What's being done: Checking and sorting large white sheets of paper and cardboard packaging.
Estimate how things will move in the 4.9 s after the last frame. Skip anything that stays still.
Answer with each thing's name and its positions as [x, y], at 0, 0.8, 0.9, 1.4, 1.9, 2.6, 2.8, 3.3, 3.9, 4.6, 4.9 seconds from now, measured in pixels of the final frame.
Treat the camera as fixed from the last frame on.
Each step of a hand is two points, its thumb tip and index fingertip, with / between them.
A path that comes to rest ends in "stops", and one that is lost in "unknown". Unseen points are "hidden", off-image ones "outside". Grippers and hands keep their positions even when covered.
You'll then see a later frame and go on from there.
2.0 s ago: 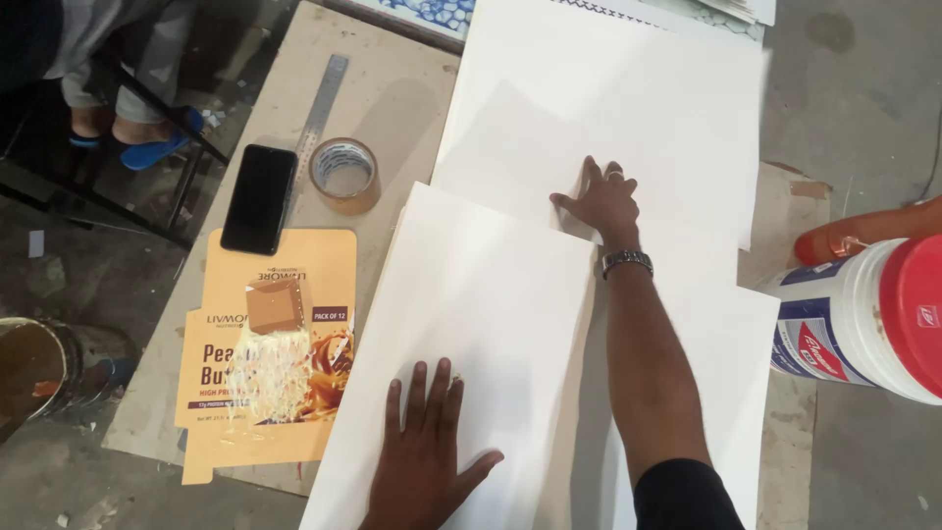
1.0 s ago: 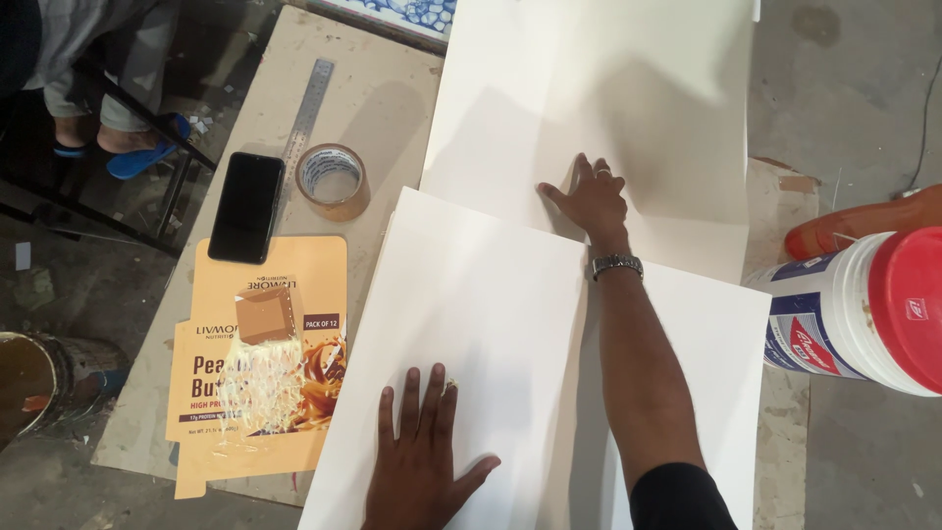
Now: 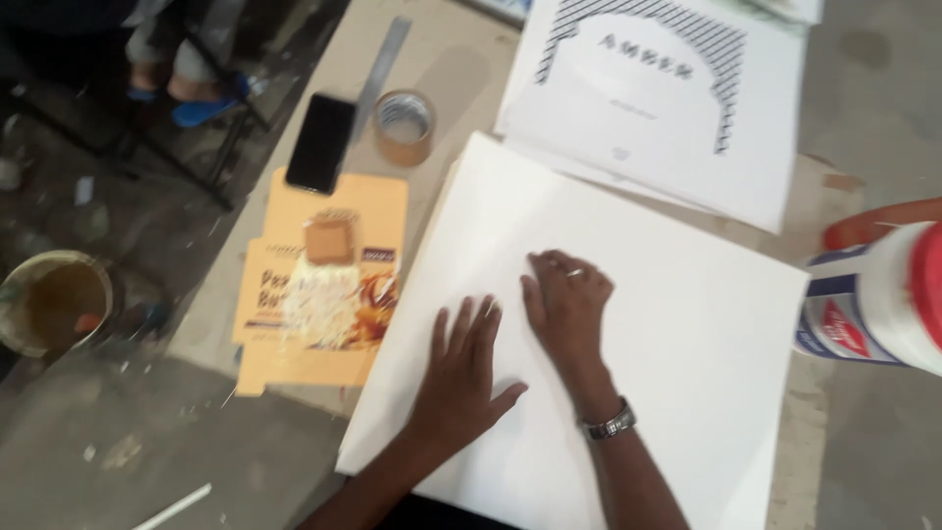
left hand: [524, 387]/[493, 308] [345, 297]/[330, 265] [347, 297]/[333, 262] [337, 307]/[330, 288] [328, 317]/[321, 300] [322, 320]/[349, 287] [379, 253]/[409, 239] [476, 135]/[486, 123] [472, 144]/[479, 140] [468, 149]/[479, 145] [446, 201]/[460, 197]
right hand: [528, 282]/[530, 261] [530, 274]/[542, 248] [530, 274]/[542, 248] [528, 272]/[544, 247] stops

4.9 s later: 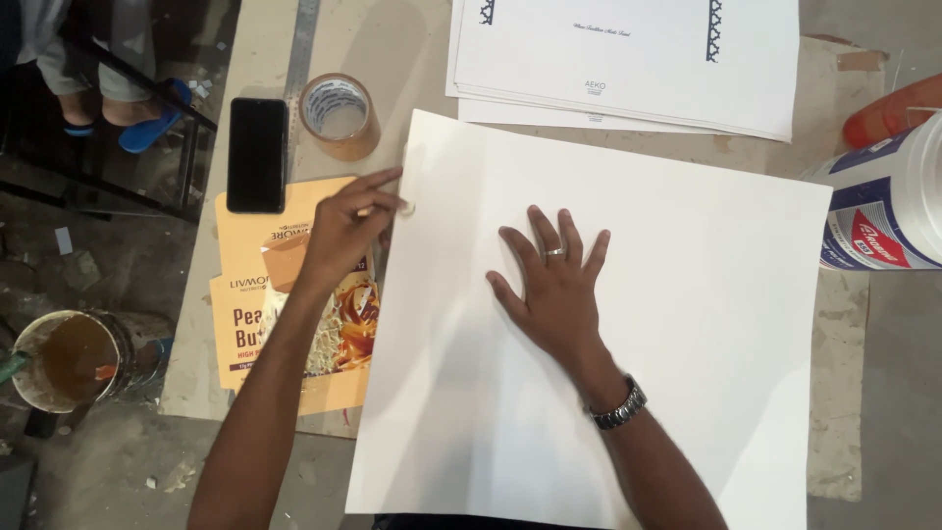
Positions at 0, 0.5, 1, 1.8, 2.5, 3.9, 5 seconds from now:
large white sheet printed AMBER: [592, 327] [592, 327] [592, 327] [592, 327] [592, 327] [592, 327] [610, 356]
left hand: [389, 212]/[403, 204] [370, 335]/[385, 330] [348, 474]/[362, 463] [347, 520]/[353, 518] [389, 142]/[406, 118] [379, 234]/[395, 228] outside/[507, 457]
right hand: [491, 277]/[505, 233] [491, 280]/[508, 236] [493, 279]/[509, 236] [491, 278]/[507, 236] [477, 286]/[504, 227] [483, 286]/[507, 228] [531, 270]/[533, 249]

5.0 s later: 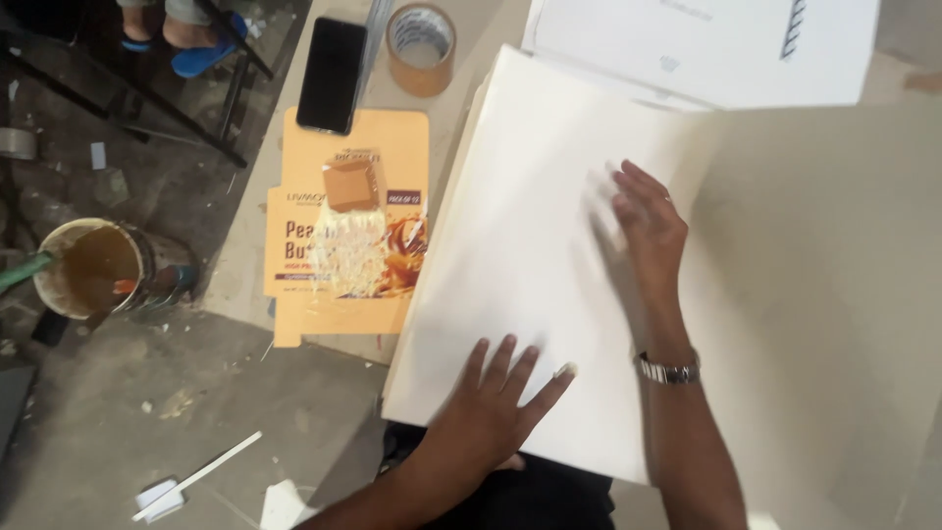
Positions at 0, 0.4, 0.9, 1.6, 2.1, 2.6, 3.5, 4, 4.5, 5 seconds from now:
large white sheet printed AMBER: [670, 294] [655, 289] [666, 279] outside outside outside outside outside stops
left hand: [519, 471]/[568, 368] [524, 479]/[546, 350] [544, 503]/[557, 480] [572, 387]/[561, 314] [571, 381]/[552, 325] [522, 351]/[542, 341] [571, 375]/[552, 312] [559, 359]/[546, 294] [371, 258]/[345, 221] [364, 254]/[348, 235]
right hand: [604, 202]/[608, 182] [583, 407]/[593, 317] [631, 367]/[622, 323] [631, 39]/[647, 25] [609, 52]/[635, 48] [623, 51]/[653, 25] [610, 67]/[616, 74] [568, 245]/[560, 224] [577, 234]/[574, 210] [578, 234]/[576, 211]

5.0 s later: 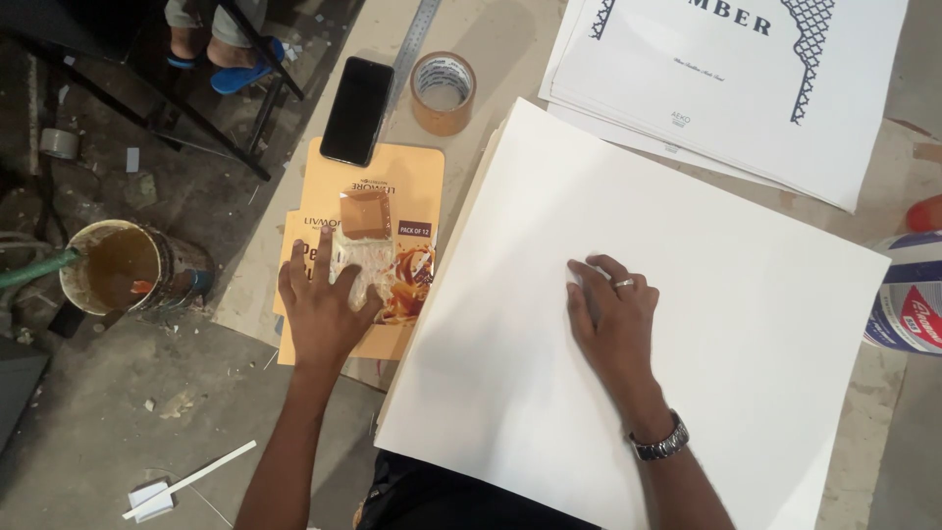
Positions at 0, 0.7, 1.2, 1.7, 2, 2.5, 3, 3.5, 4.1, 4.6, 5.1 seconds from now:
left hand: [367, 287]/[354, 268] [354, 292]/[370, 268] [461, 215]/[469, 193] [504, 127]/[518, 108] [502, 127]/[514, 114] [498, 128]/[518, 104] [485, 158]/[503, 143] [440, 286]/[453, 277] [381, 465]/[397, 454] [387, 400]/[406, 400] [382, 398]/[413, 387]
right hand: [572, 291]/[572, 269] [559, 300]/[577, 262] [554, 297]/[576, 247] [555, 297]/[573, 248] [555, 296]/[573, 247] [554, 298]/[573, 249] [553, 298]/[572, 249] [557, 296]/[577, 249] [560, 294]/[580, 247] stops

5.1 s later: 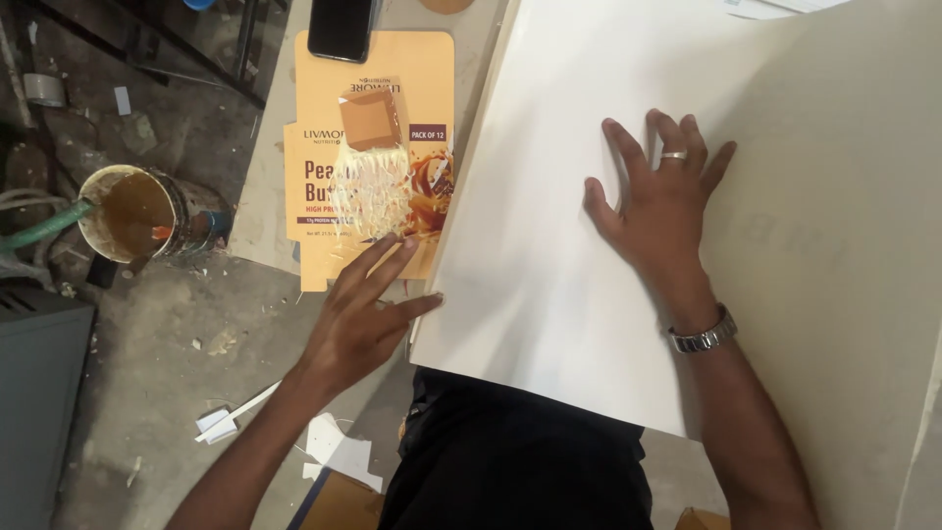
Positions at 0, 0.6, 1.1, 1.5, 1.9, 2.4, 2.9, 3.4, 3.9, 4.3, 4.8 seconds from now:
large white sheet printed AMBER: [692, 228] [692, 228] [692, 228] [692, 228] [692, 228] [692, 228] [692, 228] [668, 251] [659, 147] outside outside
left hand: [404, 319]/[432, 305] [415, 233]/[436, 180] outside [476, 1]/outside [468, 16]/[502, 7] [409, 291]/[443, 274] [466, 428]/[484, 393] [510, 429]/[544, 342] [569, 411]/[577, 399] [598, 342]/[597, 281] [591, 340]/[575, 276]
right hand: [591, 186]/[610, 131] [588, 187]/[613, 130] [566, 197]/[606, 128] [568, 197]/[607, 127] [569, 197]/[609, 127] [575, 202]/[612, 137] [590, 207]/[613, 169] [575, 449]/[583, 330] [645, 277]/[624, 233] [691, 14]/outside outside

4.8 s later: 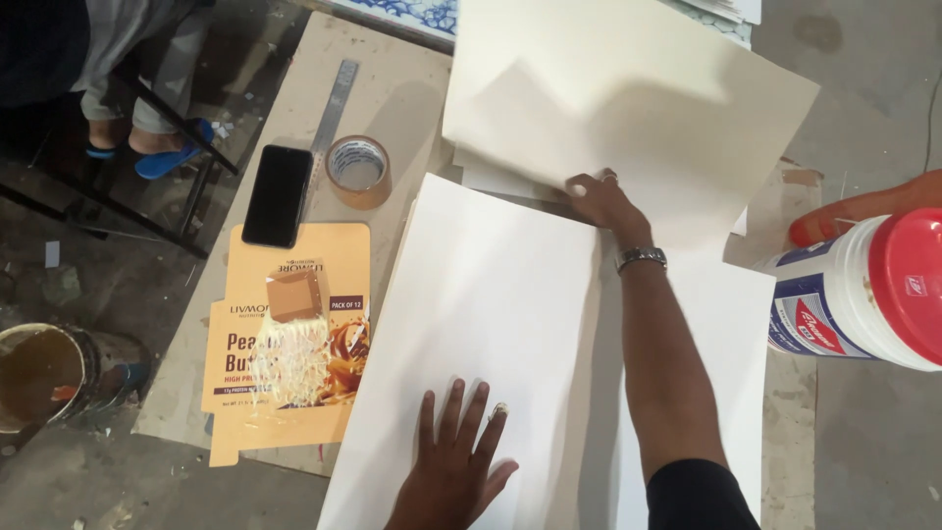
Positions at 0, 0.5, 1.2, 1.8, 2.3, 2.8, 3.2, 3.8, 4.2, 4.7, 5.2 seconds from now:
large white sheet printed AMBER: [618, 110] [626, 109] [609, 106] [610, 101] [624, 102] [625, 98] [599, 98] [566, 149] stops
left hand: [517, 468]/[498, 407] [511, 466]/[491, 405] [513, 464]/[493, 401] [512, 466]/[492, 400] [511, 467]/[491, 401] [510, 466]/[490, 404] [510, 469]/[489, 407] [512, 456]/[489, 396] [313, 361]/[280, 325] [297, 343]/[284, 309] [290, 362]/[283, 338]
right hand: [562, 172]/[581, 176] [548, 200]/[578, 178] [544, 208]/[579, 179] [543, 208]/[579, 179] [544, 208]/[579, 178] [545, 197]/[579, 174] [546, 194]/[578, 169] [512, 284]/[505, 268] [493, 308]/[514, 269] stops

